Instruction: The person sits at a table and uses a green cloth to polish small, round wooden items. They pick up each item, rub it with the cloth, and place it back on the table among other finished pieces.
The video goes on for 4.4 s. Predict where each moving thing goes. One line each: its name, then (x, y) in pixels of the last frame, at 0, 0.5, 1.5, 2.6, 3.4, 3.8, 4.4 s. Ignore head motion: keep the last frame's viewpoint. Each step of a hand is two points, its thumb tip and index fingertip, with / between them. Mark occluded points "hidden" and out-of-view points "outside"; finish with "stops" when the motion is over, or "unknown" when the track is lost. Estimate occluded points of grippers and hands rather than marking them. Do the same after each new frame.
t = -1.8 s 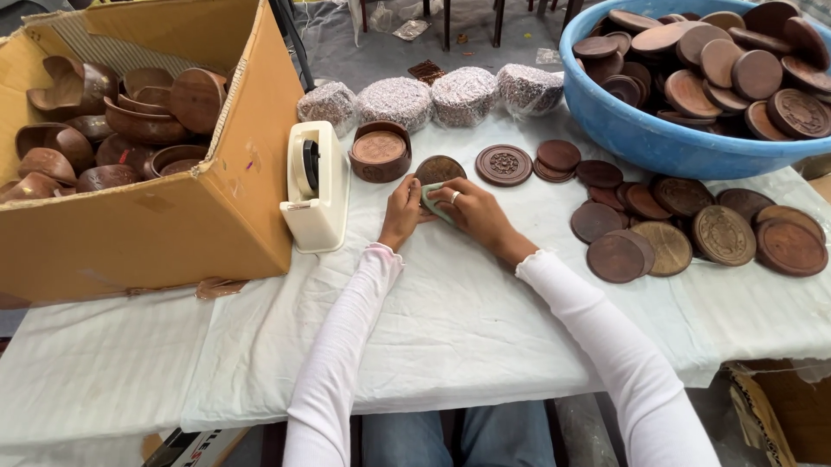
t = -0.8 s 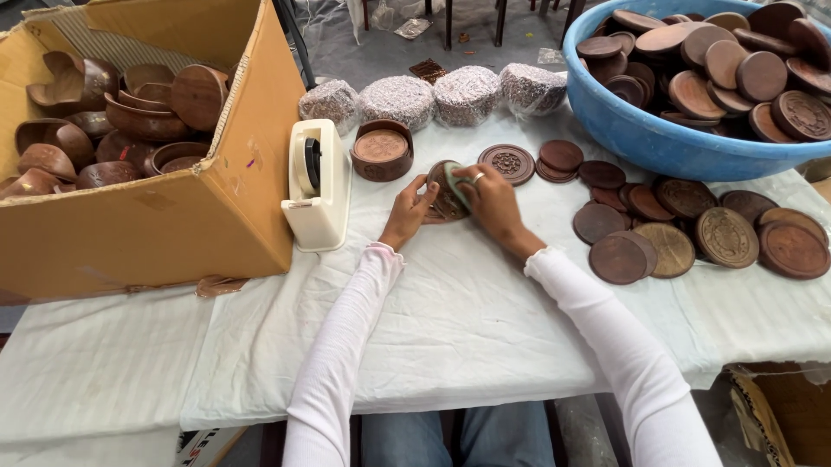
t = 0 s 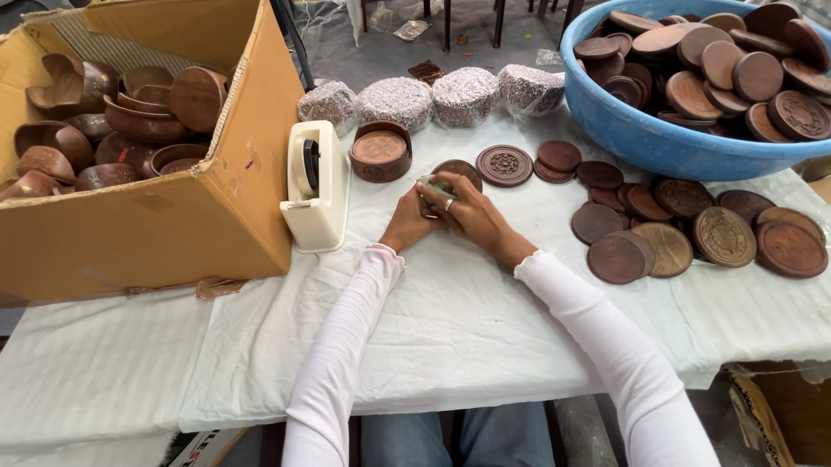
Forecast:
green polishing cloth: (434, 185) (444, 184) (447, 174) (453, 167) (439, 194) (464, 179) (443, 192)
right hand: (435, 209)/(419, 184) (446, 208)/(431, 170) (454, 191)/(436, 176) (455, 183)/(446, 165) (448, 201)/(434, 184) (463, 188)/(456, 172) (453, 205)/(441, 185)

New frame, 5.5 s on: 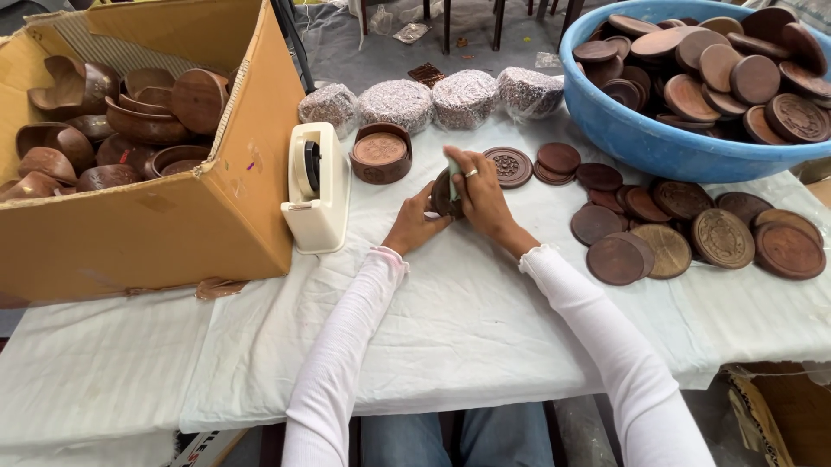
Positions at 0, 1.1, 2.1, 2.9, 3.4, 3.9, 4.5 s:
green polishing cloth: (453, 178) (447, 175) (451, 171) (452, 173) (433, 192) (466, 173) (468, 170)
left hand: (452, 218)/(448, 187) (451, 207)/(441, 186) (448, 203)/(436, 182) (451, 207)/(441, 195) (441, 207)/(433, 201) (456, 211)/(443, 196) (455, 211)/(444, 200)
right hand: (455, 174)/(448, 147) (454, 185)/(444, 162) (450, 177)/(445, 156) (451, 180)/(445, 155) (439, 201)/(418, 185) (466, 173)/(464, 154) (465, 175)/(468, 152)

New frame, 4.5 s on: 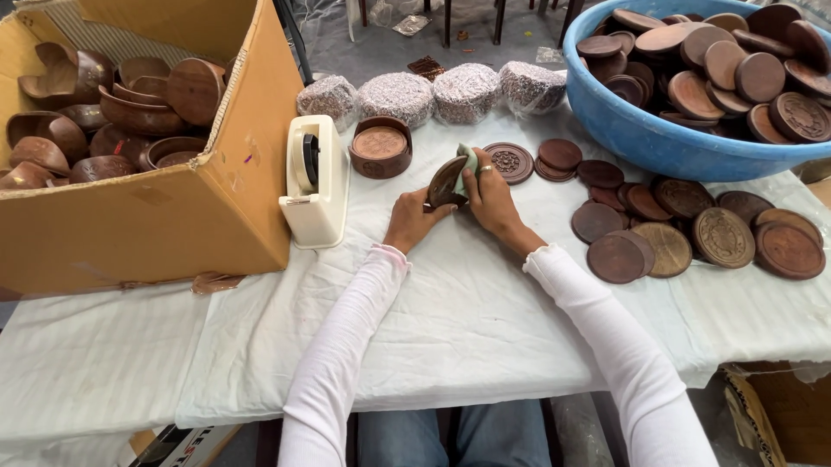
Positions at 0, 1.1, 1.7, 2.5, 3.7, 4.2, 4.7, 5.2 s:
dark round wooden coaster: (447, 183) (441, 195) (440, 190) (436, 186) (426, 193) (417, 169) (373, 148) (357, 140)
green polishing cloth: (467, 166) (451, 173) (455, 171) (460, 173) (437, 199) (458, 179) (446, 183) (442, 179)
left hand: (454, 207)/(443, 196) (457, 210)/(445, 204) (456, 212)/(446, 205) (455, 205)/(437, 182) (417, 182)/(428, 175) (406, 165)/(406, 154) (377, 163)/(387, 145) (405, 167)/(390, 139)
right hand: (465, 171)/(467, 148) (456, 183)/(441, 159) (455, 179)/(453, 153) (453, 180)/(454, 157) (441, 204)/(441, 168) (460, 188)/(459, 167) (452, 194)/(448, 173) (447, 190)/(442, 169)

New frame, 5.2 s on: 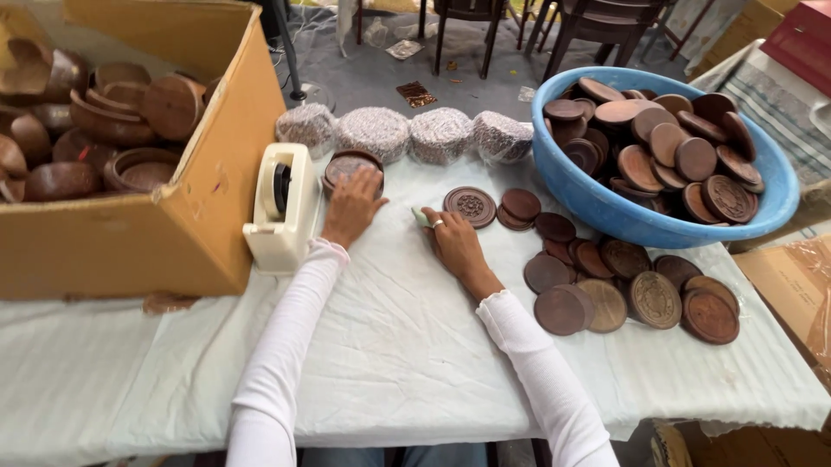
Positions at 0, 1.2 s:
floral carved wooden coaster: (469, 206) (438, 150)
left hand: (389, 199)/(378, 171) (416, 176)/(419, 163)

